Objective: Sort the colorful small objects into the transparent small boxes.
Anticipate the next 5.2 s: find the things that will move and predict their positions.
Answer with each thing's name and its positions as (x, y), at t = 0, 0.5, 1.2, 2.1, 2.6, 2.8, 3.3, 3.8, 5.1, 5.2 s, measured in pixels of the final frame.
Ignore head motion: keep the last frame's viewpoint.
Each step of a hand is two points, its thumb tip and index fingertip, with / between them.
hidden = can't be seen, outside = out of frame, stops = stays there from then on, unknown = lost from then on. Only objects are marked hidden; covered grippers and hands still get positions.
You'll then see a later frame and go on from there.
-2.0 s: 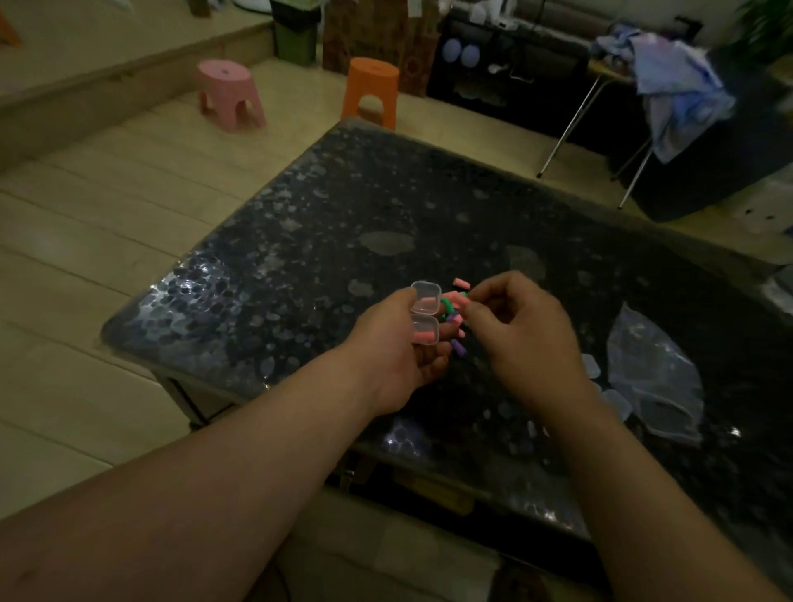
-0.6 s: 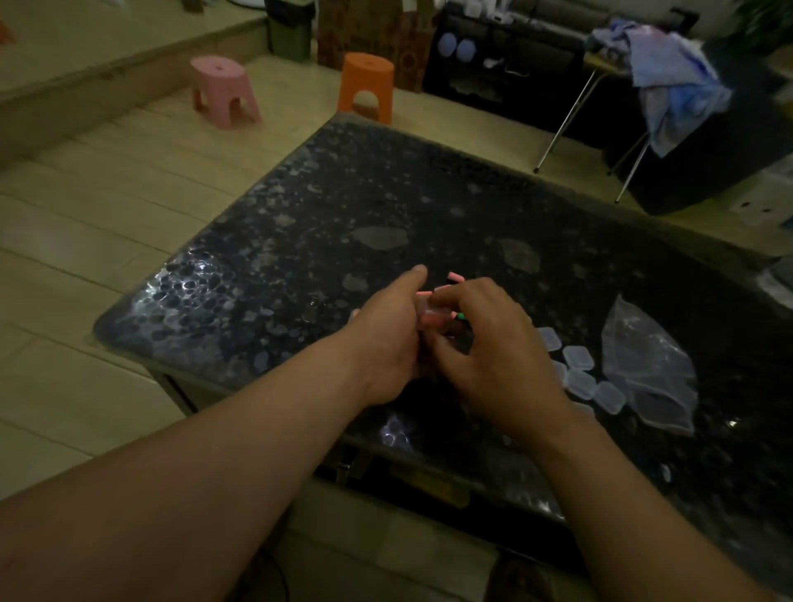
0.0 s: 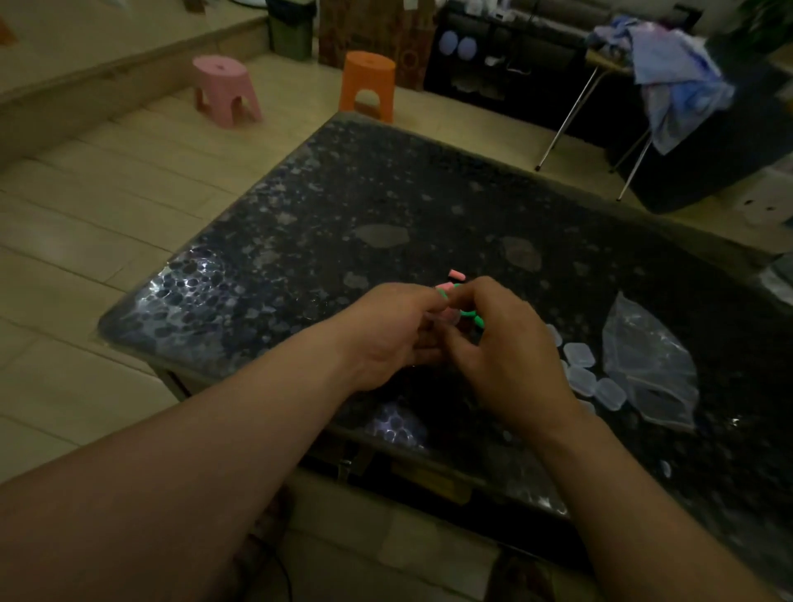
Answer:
clear small hinged box: (440, 318) (447, 330) (389, 327) hidden hidden hidden hidden hidden hidden hidden
clear small hinged box: hidden hidden (525, 345) (523, 343) (479, 309) (466, 317) (470, 333) (470, 326) (400, 306) (407, 308)
green foam earplug: hidden hidden (502, 321) (502, 321) (502, 321) hidden hidden hidden (481, 320) (483, 317)
left hand: (449, 311)/(466, 309) (444, 318)/(459, 317) (369, 320)/(377, 306) (438, 300)/(439, 310) (479, 306)/(483, 323) (471, 314)/(475, 321) (477, 344)/(467, 339) (455, 318)/(465, 320) (401, 274)/(429, 296) (408, 277)/(435, 298)
right hand: (440, 323)/(444, 311) (430, 330)/(438, 323) (387, 331)/(394, 326) (520, 340)/(531, 345) (471, 315)/(482, 300) (466, 324)/(466, 303) (474, 320)/(463, 319) (485, 312)/(471, 302) (486, 321)/(487, 321) (487, 315)/(486, 314)

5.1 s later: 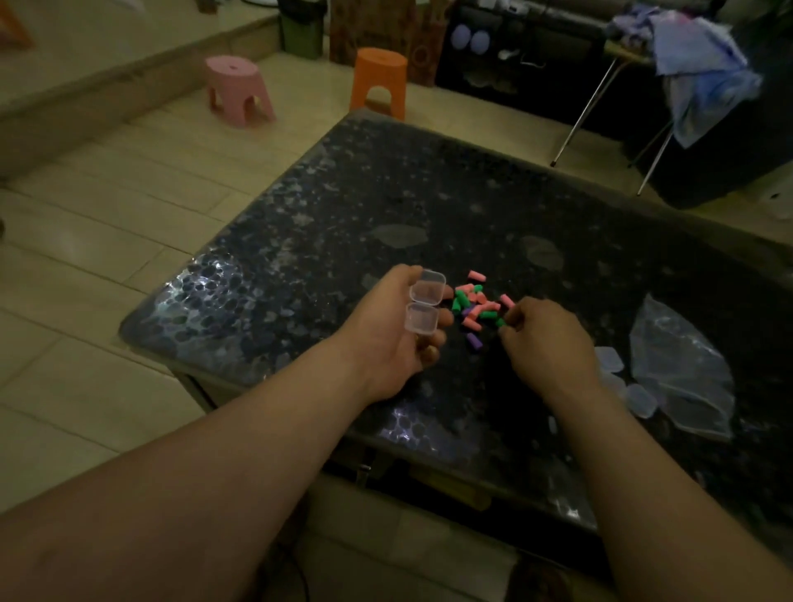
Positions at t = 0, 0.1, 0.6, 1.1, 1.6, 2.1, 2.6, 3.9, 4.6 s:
clear small hinged box: (424, 310) (430, 313) (441, 318) (421, 308) (421, 309) (438, 311) (446, 313) (452, 312) (449, 338)
green foam earplug: (502, 323) (504, 320) (438, 321) (421, 311) (421, 313) (436, 314) (439, 312) (448, 310) (449, 333)
green foam earplug: (488, 315) (488, 315) (488, 315) (488, 315) (483, 317) (501, 307) (445, 326) (452, 318) (447, 342)
left hand: (423, 277)/(452, 300) (430, 280)/(457, 301) (441, 288)/(472, 299) (419, 276)/(451, 294) (418, 278)/(446, 297) (440, 282)/(465, 300) (463, 283)/(438, 292) (445, 289)/(473, 303) (369, 253)/(383, 257)
right hand: (509, 324)/(509, 324) (509, 318)/(508, 317) (445, 323)/(439, 313) (513, 302)/(507, 295) (491, 315)/(492, 315) (507, 309)/(507, 303) (448, 329)/(448, 324) (459, 336)/(463, 321) (444, 344)/(440, 312)

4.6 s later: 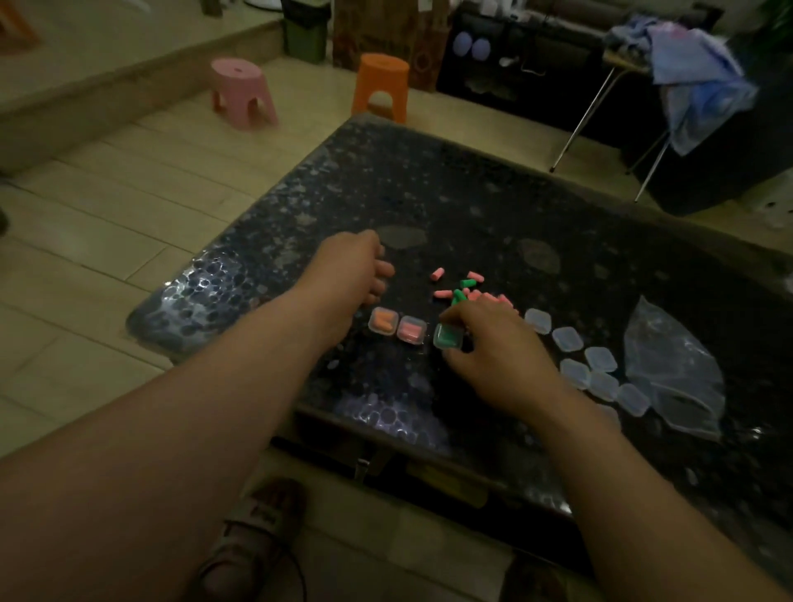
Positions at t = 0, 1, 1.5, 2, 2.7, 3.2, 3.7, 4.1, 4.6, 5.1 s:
clear small hinged box: (538, 320) (540, 322) (510, 308) (495, 319) (496, 324) (499, 332) (521, 343) (497, 346) (457, 324) (384, 274)
left hand: (372, 253)/(386, 256) (471, 301)/(485, 309) (514, 307)/(520, 317) (503, 337)/(495, 326) (503, 334)/(499, 315) (497, 334)/(503, 323) (517, 336)/(529, 333) (496, 335)/(507, 332) (468, 283)/(483, 325) (372, 247)/(408, 267)
right hand: (443, 342)/(440, 311) (544, 329)/(539, 302) (498, 320)/(508, 294) (503, 315)/(496, 309) (497, 314)/(490, 301) (490, 335)/(486, 309) (509, 340)/(507, 320) (515, 322)/(506, 317) (482, 294)/(460, 295) (457, 257)/(454, 249)

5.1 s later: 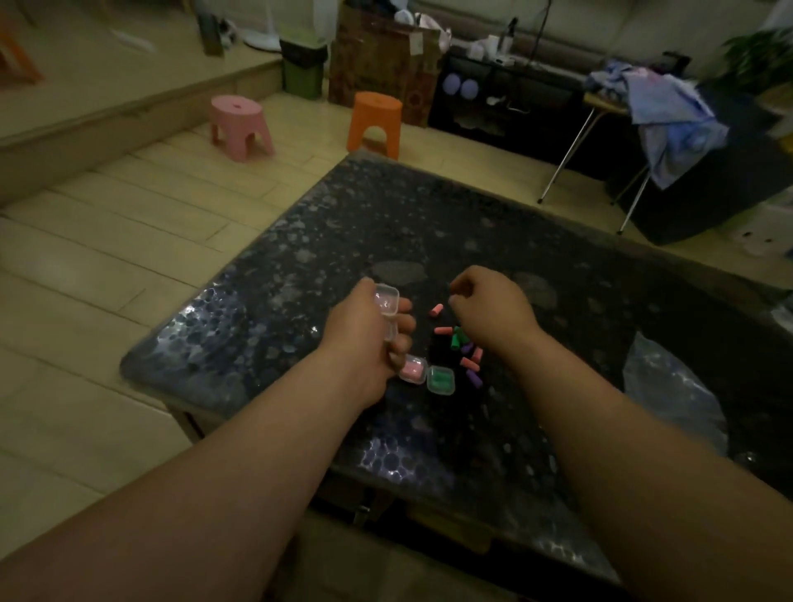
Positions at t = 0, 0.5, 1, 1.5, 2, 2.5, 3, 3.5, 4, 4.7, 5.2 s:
clear small hinged box: (387, 315) (392, 315) (453, 352) (439, 346) (401, 319) (431, 326) (457, 329) (452, 328) (462, 335) (463, 334) (536, 320)
pink foam earplug: (436, 309) (440, 289) (440, 316) (439, 350) (401, 323) (431, 329) (456, 332) (453, 331) (457, 338) (502, 326) (537, 316)
pink foam earplug: (444, 330) (444, 330) (442, 331) (441, 331) (439, 331) (472, 315) (460, 345) (456, 346) (459, 350) (501, 335) (534, 324)
left hand: (374, 287)/(410, 307) (381, 286)/(416, 311) (442, 312)/(478, 333) (429, 306)/(471, 338) (388, 289)/(428, 311) (416, 290)/(457, 317) (438, 290)/(483, 314) (431, 290)/(478, 313) (449, 294)/(493, 321) (469, 318)/(494, 320) (408, 263)/(434, 291)
right hand: (457, 295)/(454, 286) (440, 289)/(444, 281) (451, 367)/(455, 361) (501, 313)/(494, 311) (438, 332)/(438, 311) (479, 306)/(481, 301) (461, 337)/(470, 338) (460, 343)/(472, 326) (453, 360)/(494, 283) (469, 355)/(468, 332) (521, 326)/(537, 298)

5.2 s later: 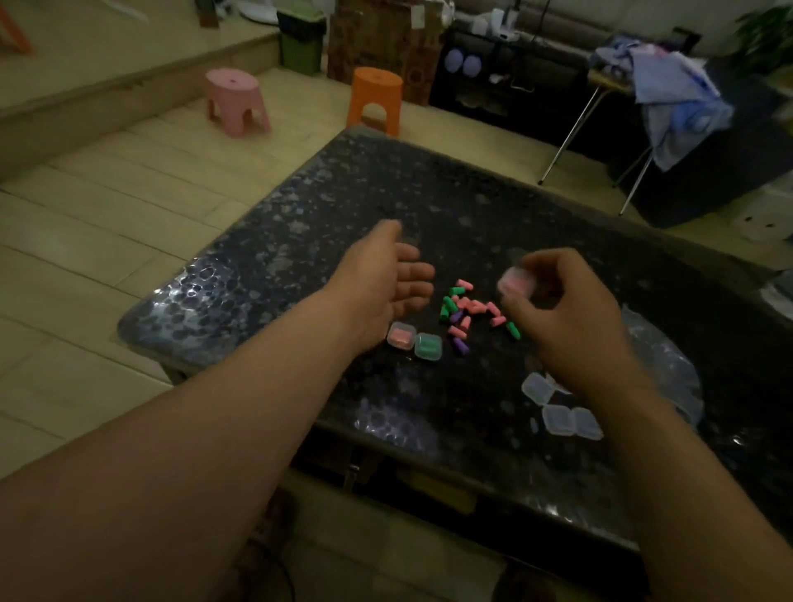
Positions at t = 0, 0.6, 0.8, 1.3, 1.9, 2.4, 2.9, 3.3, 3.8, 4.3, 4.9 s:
clear small hinged box: (517, 284) (449, 353) stops
clear small hinged box: (557, 344) (557, 344) (557, 344) (557, 344) (486, 309) (486, 311) (483, 325) (498, 351) (471, 324) (395, 292) (402, 296)
pink foam earplug: (518, 281) (451, 350) stops
pink foam earplug: (514, 288) (448, 357) stops
left hand: (396, 230)/(421, 259) (379, 242)/(403, 264) (387, 248)/(409, 268) (417, 274)/(435, 278) (474, 312)/(485, 325) (482, 313)/(480, 315) (492, 338)/(481, 329) (506, 364)/(495, 356) (468, 342)/(486, 329) (399, 264)/(425, 288) (413, 271)/(429, 286)
right hand: (503, 291)/(519, 264) (443, 354)/(442, 332) (445, 354)/(451, 322) (556, 327)/(559, 308) (473, 313)/(478, 290) (490, 302)/(482, 296) (489, 320)/(476, 312) (500, 345)/(486, 337) (496, 289)/(479, 288) (487, 275)/(476, 268) (457, 295)/(455, 287)

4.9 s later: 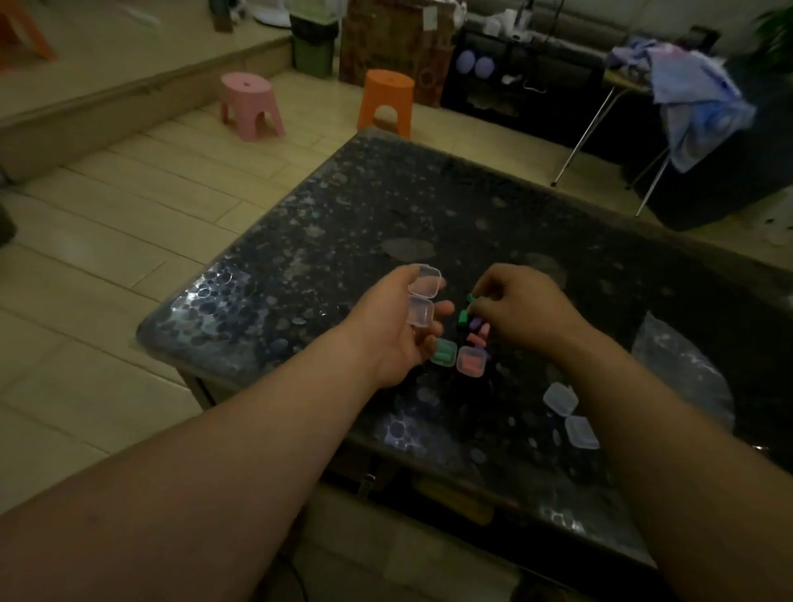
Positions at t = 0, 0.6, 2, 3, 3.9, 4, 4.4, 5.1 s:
clear small hinged box: (421, 303) (450, 318) (442, 309) (455, 316) (452, 310) (452, 311) (467, 319) (503, 369)
green foam earplug: (471, 302) (451, 317) (442, 314) (456, 319) (453, 309) (454, 310) (472, 318) (510, 368)
green foam earplug: (463, 318) hidden (466, 308) (451, 328) (450, 315) (451, 316) (468, 322) (504, 374)
left hand: (432, 277)/(448, 292) (448, 288)/(483, 303) (437, 292)/(461, 303) (458, 286)/(491, 306) (457, 301)/(480, 309) (460, 305)/(483, 311) (467, 302)/(490, 315) (373, 248)/(398, 244)
right hand: (476, 301)/(473, 293) (459, 321)/(457, 314) (474, 311)/(474, 304) (444, 355)/(482, 260) (458, 334)/(457, 312) (461, 330)/(460, 309) (463, 330)/(474, 315) (498, 376)/(499, 356)

